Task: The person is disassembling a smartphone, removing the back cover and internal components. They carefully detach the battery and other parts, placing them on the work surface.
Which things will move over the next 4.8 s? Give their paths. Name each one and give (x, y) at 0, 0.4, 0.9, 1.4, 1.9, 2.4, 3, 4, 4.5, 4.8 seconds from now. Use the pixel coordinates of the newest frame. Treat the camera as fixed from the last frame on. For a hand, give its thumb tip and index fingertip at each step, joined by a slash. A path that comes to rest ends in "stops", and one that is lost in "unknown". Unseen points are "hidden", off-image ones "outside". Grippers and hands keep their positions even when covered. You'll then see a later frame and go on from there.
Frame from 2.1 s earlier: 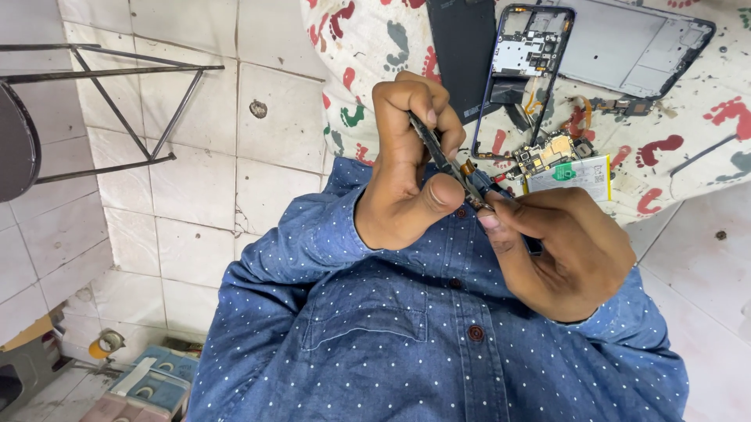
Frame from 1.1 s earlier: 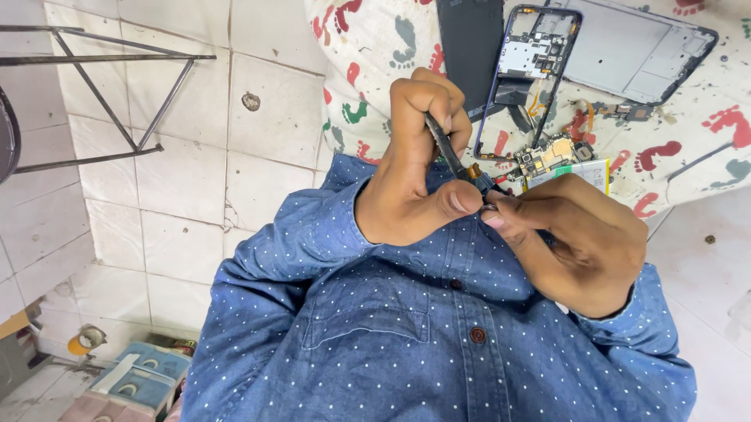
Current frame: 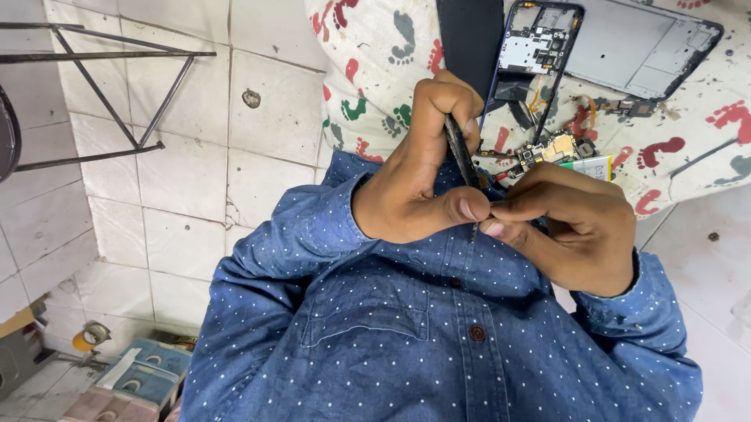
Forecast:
phone screen assembly with metal frame: (464, 162) (458, 159) (463, 157) (460, 153) (462, 157) (452, 154) (453, 166) (432, 145) stops
thin metal pry tool: (503, 194) (505, 194) hidden hidden hidden (532, 214) (531, 234) (514, 204) hidden hidden
thin orange flex cable: (475, 230) (472, 228) (473, 229) (472, 229) (483, 233) (472, 204) hidden (461, 188) (458, 184) (454, 183)
left hand: (484, 215)/(466, 127) (482, 207)/(456, 124) (478, 205)/(463, 126) (471, 197)/(462, 123) (472, 199)/(463, 128) (465, 186)/(441, 112) (484, 219)/(441, 117) (430, 168)/(410, 99) (417, 170)/(404, 97) (414, 171)/(401, 95)
right hand: (493, 227)/(496, 211) (485, 224)/(499, 208) (485, 224)/(489, 212) (481, 225)/(491, 207) (489, 223)/(492, 209) (468, 223)/(489, 183) (470, 210)/(498, 204) (467, 206)/(480, 179) (487, 192)/(511, 173) (481, 200)/(488, 190)

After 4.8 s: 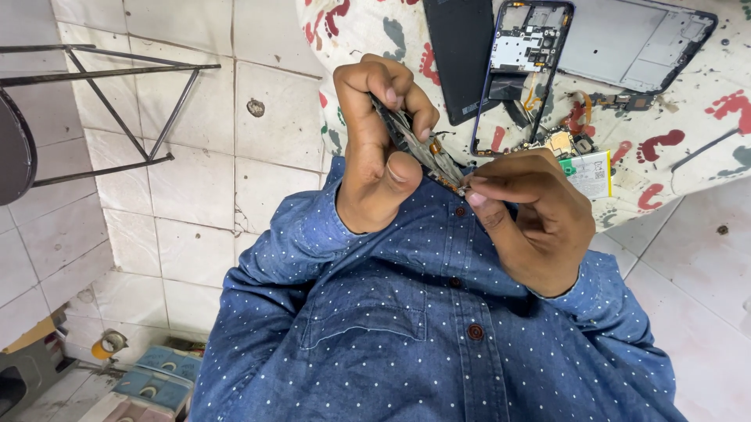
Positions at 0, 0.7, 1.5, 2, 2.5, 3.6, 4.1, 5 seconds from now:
phone screen assembly with metal frame: (420, 145) (421, 149) (433, 158) (436, 168) (439, 214) (430, 226) (413, 206) (457, 234)
thin metal pry tool: hidden hidden hidden hidden hidden hidden (581, 210) (512, 239)
thin orange flex cable: (448, 183) (453, 186) (490, 198) (489, 202) (511, 221) (452, 237) (385, 219) (436, 247)
left hand: (403, 172)/(392, 98) (416, 191)/(392, 104) (445, 217)/(411, 109) (448, 234)/(419, 126) (421, 299)/(426, 169) (403, 307)/(415, 189) (347, 170)/(429, 149) (447, 187)/(535, 208)
right hand: (476, 199)/(482, 188) (472, 199)/(478, 180) (460, 207)/(487, 180) (466, 212)/(479, 189) (469, 244)/(467, 226) (454, 253)/(455, 236) (692, 196)/(603, 212) (513, 257)/(514, 253)

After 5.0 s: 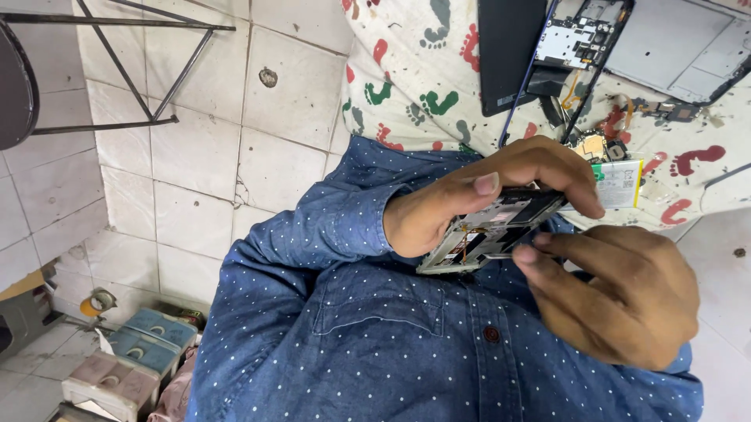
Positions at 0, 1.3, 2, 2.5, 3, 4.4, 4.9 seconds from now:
phone screen assembly with metal frame: (489, 231) (491, 242) (499, 242) (483, 199) (478, 209) (450, 250) (452, 244)
thin metal pry tool: (537, 240) (556, 250) (566, 252) (496, 254) (475, 256) (507, 307) (570, 296)
thin orange flex cable: (465, 243) (474, 266) (474, 267) (465, 224) (454, 238) hidden hidden
left hand: (489, 179)/(574, 211) (498, 205)/(569, 212) (508, 197)/(576, 198) (425, 152)/(498, 163) (393, 266)/(451, 205) (370, 309)/(433, 284) (387, 288)/(465, 275)
right hand: (534, 259)/(541, 256) (528, 259)/(515, 250) (537, 253)/(523, 242) (505, 250)/(524, 251) (487, 240)/(502, 245) (522, 299)/(513, 285) (524, 294)/(491, 262)

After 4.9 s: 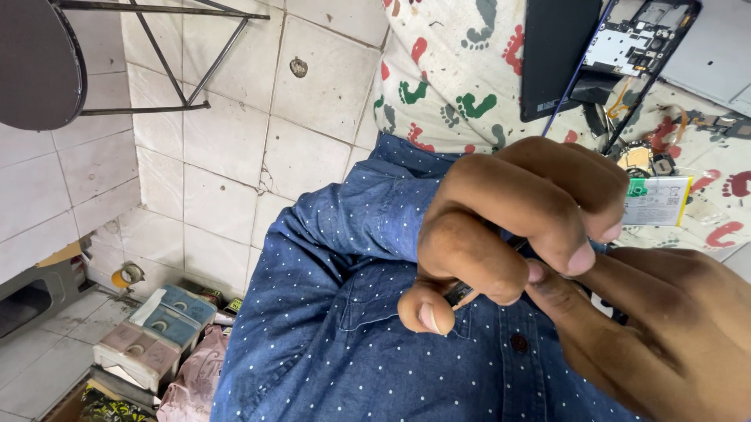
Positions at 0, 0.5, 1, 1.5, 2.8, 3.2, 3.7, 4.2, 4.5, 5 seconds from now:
phone screen assembly with metal frame: (505, 252) (516, 238) (507, 263) (509, 273) (462, 147) (497, 185) (508, 200) (529, 212) (530, 218) (524, 221)
thin metal pry tool: (616, 314) hidden hidden hidden (685, 227) (651, 235) (658, 235) (551, 195) stops
left hand: (431, 291)/(517, 285) (440, 285)/(533, 282) (493, 293)/(595, 277) (505, 283)/(610, 274) (345, 135)/(444, 121) (399, 46)/(485, 123) (415, 65)/(536, 125) (486, 161)/(553, 161) (484, 162)/(557, 172) (466, 154)/(551, 181)
right hand: (561, 306)/(534, 271) (570, 311)/(536, 280) (567, 273)/(543, 254) (563, 254)/(551, 236) (654, 216)/(668, 214) (628, 221)/(636, 220) (638, 225)/(646, 218) (562, 218)/(577, 198) stops

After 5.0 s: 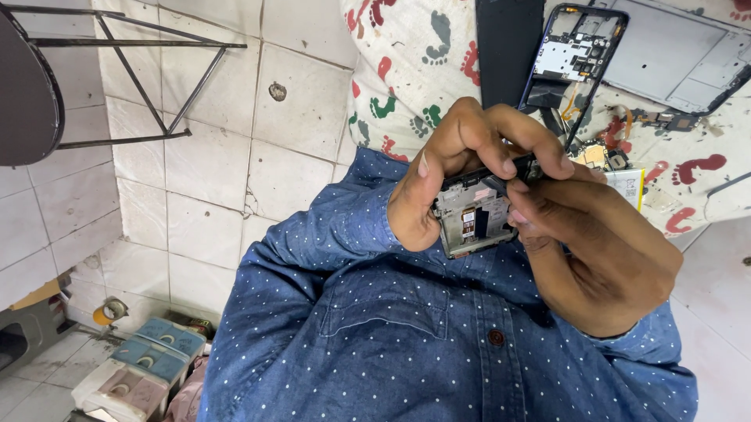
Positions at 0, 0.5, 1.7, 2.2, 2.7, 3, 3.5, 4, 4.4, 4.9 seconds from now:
phone screen assembly with metal frame: (479, 211) (482, 212) (483, 219) (485, 229) (484, 228) (485, 223) (494, 205) (495, 203) (494, 201) (497, 208)
thin metal pry tool: (502, 190) (501, 190) (514, 187) (498, 179) (498, 182) (501, 190) (498, 206) (517, 212) (523, 212) (508, 210)
left hand: (422, 155)/(499, 174) (422, 167)/(503, 170) (427, 113)/(485, 158) (422, 109)/(493, 169) (422, 129)/(503, 170) (421, 172)/(500, 173) (422, 230)/(492, 178) (408, 240)/(489, 179) (404, 237)/(487, 176) (405, 234)/(494, 178)
right hand: (517, 206)/(526, 187) (507, 209)/(517, 196) (545, 201)/(530, 191) (525, 202)/(514, 186) (532, 211)/(508, 191) (528, 216)/(516, 199) (508, 215)/(509, 211) (498, 218)/(514, 223) (494, 221)/(513, 224) (511, 217)/(529, 207)

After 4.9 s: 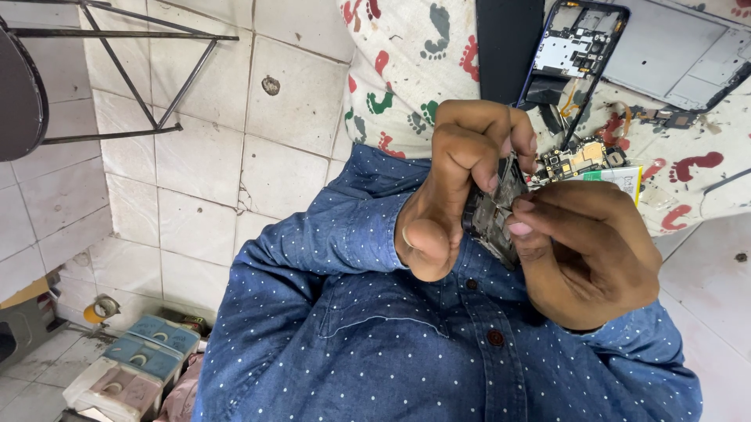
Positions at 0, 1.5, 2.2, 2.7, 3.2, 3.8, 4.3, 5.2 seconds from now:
phone screen assembly with metal frame: (496, 211) (491, 211) (458, 200) (463, 205) (462, 211) (479, 228) (479, 225) (491, 128)
thin metal pry tool: (507, 211) (517, 212) (566, 128) (563, 124) (587, 143) (520, 187) (550, 203) (559, 206)
left hand: (401, 238)/(493, 179) (447, 216)/(486, 165) (404, 106)/(447, 121) (423, 108)/(464, 121) (454, 113)/(481, 122) (463, 139)/(503, 170) (475, 152)/(523, 177) (460, 40)/(480, 34)
right hand: (509, 219)/(528, 209) (502, 219)/(511, 195) (582, 149)/(581, 137) (559, 140)/(563, 143) (622, 152)/(611, 140) (527, 191)/(534, 178) (555, 201)/(580, 197) (520, 200)/(525, 184)

